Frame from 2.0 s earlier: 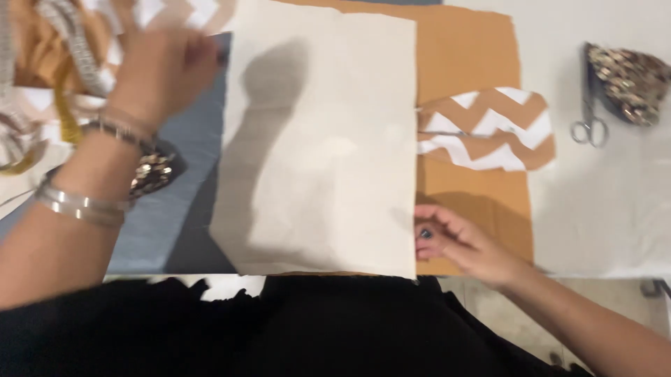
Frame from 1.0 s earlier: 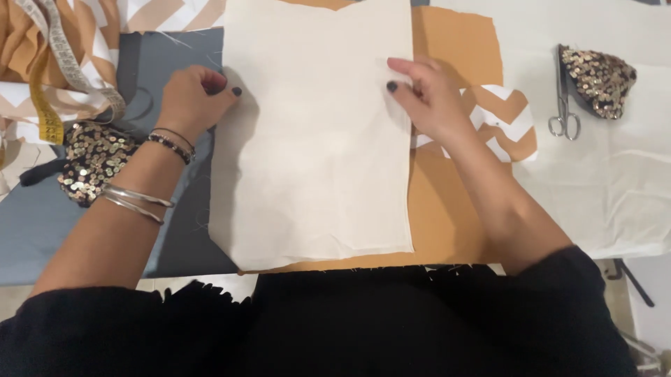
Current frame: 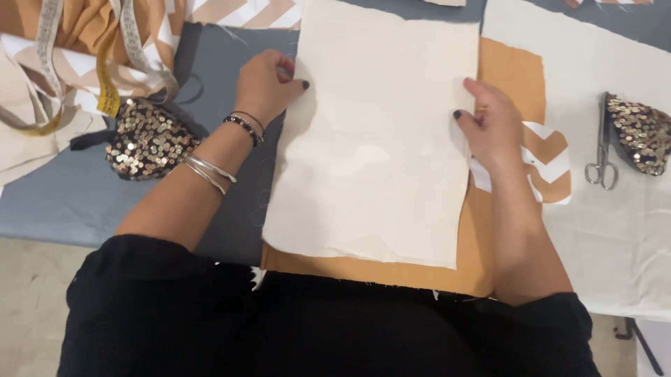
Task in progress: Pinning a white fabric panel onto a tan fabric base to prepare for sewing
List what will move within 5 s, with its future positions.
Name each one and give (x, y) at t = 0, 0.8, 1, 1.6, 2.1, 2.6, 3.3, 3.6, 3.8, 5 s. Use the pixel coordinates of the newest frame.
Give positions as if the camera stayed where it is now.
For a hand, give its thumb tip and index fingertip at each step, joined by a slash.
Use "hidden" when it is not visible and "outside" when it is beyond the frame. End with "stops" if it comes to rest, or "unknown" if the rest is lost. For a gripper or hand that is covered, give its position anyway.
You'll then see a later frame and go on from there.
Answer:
white fabric panel: (375, 134) (377, 138) (375, 142) (369, 152) (362, 149) (366, 156) (369, 150) (365, 157) (342, 174) (349, 164)
left hand: (302, 84)/(293, 73) (287, 90)/(292, 74) (285, 88)/(285, 76) (277, 170)/(276, 153) (293, 259)/(285, 254) (276, 270)/(286, 263) (280, 269)/(291, 259) (275, 272)/(283, 265) (281, 267)/(283, 262) (254, 244)/(240, 241)
right hand: (464, 115)/(468, 85) (461, 120)/(472, 90) (460, 123)/(471, 91) (465, 123)/(476, 92) (469, 146)/(476, 122) (464, 153)/(466, 135) (455, 92)/(462, 66) (465, 94)/(486, 96) (448, 125)/(460, 137) (328, 228)/(330, 223)

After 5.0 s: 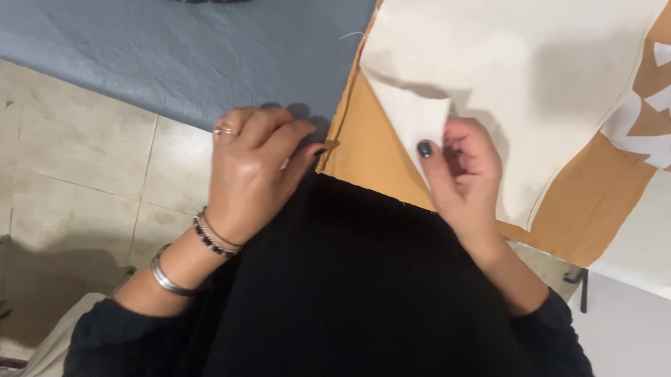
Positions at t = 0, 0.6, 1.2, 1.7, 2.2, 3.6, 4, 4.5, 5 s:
white fabric panel: (498, 58) (507, 58) (510, 52) (508, 52) (509, 50) (521, 42) (510, 49) (518, 37) (532, 35)
left hand: (327, 142)/(309, 134) (331, 128)/(330, 112) (324, 139)/(342, 120) (322, 141)/(334, 102) (325, 141)/(338, 101) (333, 136)/(358, 84) (336, 136)/(355, 86) (327, 138)/(349, 89) (326, 137)/(348, 91)
right hand: (426, 144)/(428, 138) (393, 165)/(392, 149) (372, 178)/(368, 155) (390, 167)/(378, 153) (376, 174)/(356, 169) (422, 210)/(403, 181) (420, 208)/(403, 177) (419, 209)/(402, 179) (417, 215)/(399, 186)

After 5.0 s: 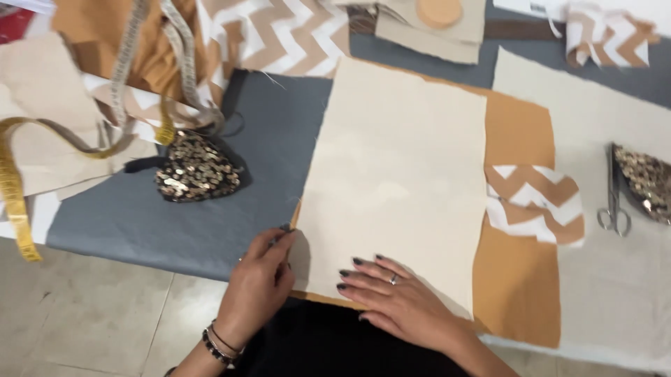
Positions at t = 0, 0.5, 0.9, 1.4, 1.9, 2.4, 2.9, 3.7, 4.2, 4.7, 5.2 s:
white fabric panel: (393, 183) (393, 182) (392, 201) (385, 222) (383, 201) (382, 194) (388, 192) stops
left hand: (284, 268)/(295, 235) (285, 265)/(296, 233) (286, 260)/(294, 236) (329, 293)/(335, 280) (308, 286)/(313, 281) (278, 244)/(287, 229) (307, 232)/(308, 220) (287, 234)/(286, 221) (289, 244)/(286, 216) stops
right hand: (361, 317)/(340, 294) (361, 314)/(341, 291) (373, 300)/(356, 281) (373, 306)/(369, 287) (359, 296)/(351, 275) (323, 281)/(316, 278) (323, 286)/(316, 276) (324, 247)/(307, 238) (302, 230)/(303, 227) (306, 228)/(306, 228) (304, 233)/(305, 232)

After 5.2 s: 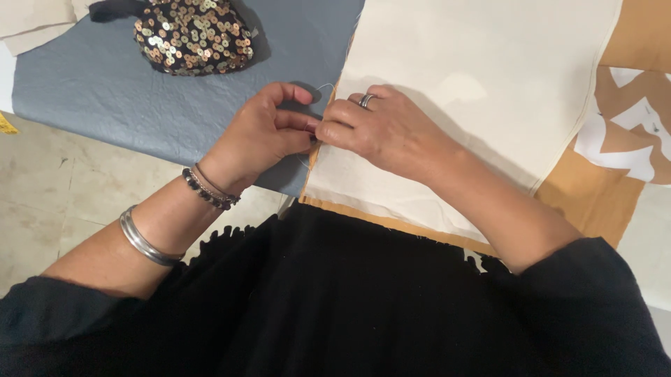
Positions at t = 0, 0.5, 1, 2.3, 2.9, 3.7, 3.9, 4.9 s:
white fabric panel: (459, 89) (455, 89) (474, 81) (453, 83) stops
left hand: (312, 142)/(309, 100) (312, 140)/(310, 99) (348, 151)/(369, 112) outside outside outside outside outside
right hand: (335, 131)/(336, 129) (331, 129)/(332, 126) (434, 166)/(420, 156) outside outside outside stops

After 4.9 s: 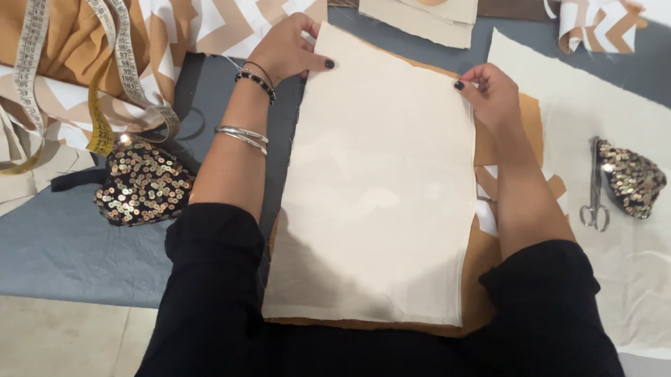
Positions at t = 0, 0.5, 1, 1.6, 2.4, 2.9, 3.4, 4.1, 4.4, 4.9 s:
left hand: (331, 62)/(315, 42) (311, 59)/(324, 53) (309, 60)/(310, 64) (297, 61)/(312, 51) (301, 62)/(315, 39) (304, 60)/(304, 46) (310, 77)/(307, 91) (314, 98)/(312, 95) (318, 98)/(319, 103) (300, 101)/(306, 95)
right hand: (459, 83)/(465, 82) (457, 83)/(462, 82) (456, 83)/(462, 81) (457, 83)/(462, 82) (443, 68)/(436, 50) (329, 86)/(316, 62) (331, 80)/(319, 57) (338, 79)/(324, 53) (344, 85)/(325, 55) (327, 96)/(320, 87)

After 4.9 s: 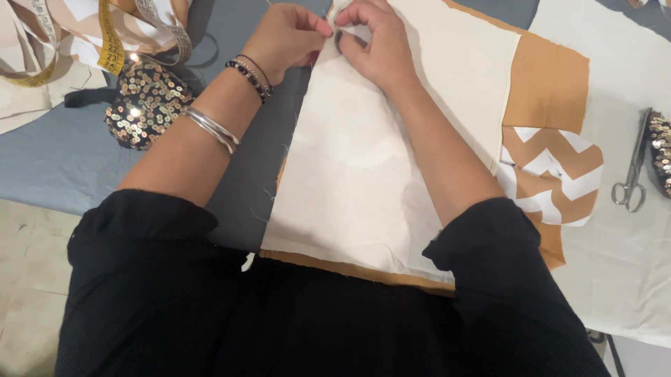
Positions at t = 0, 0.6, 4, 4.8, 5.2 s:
white fabric panel: (383, 138) (384, 139) (339, 162) (359, 160) (367, 164)
left hand: (319, 42)/(326, 35) (316, 68)/(308, 51) (263, 216)/(264, 207) (262, 223)/(259, 201) (260, 224)/(258, 205)
right hand: (348, 37)/(341, 26) (346, 38)/(341, 22) (323, 123)/(309, 117) (288, 251)/(281, 235) (291, 239)/(282, 219)

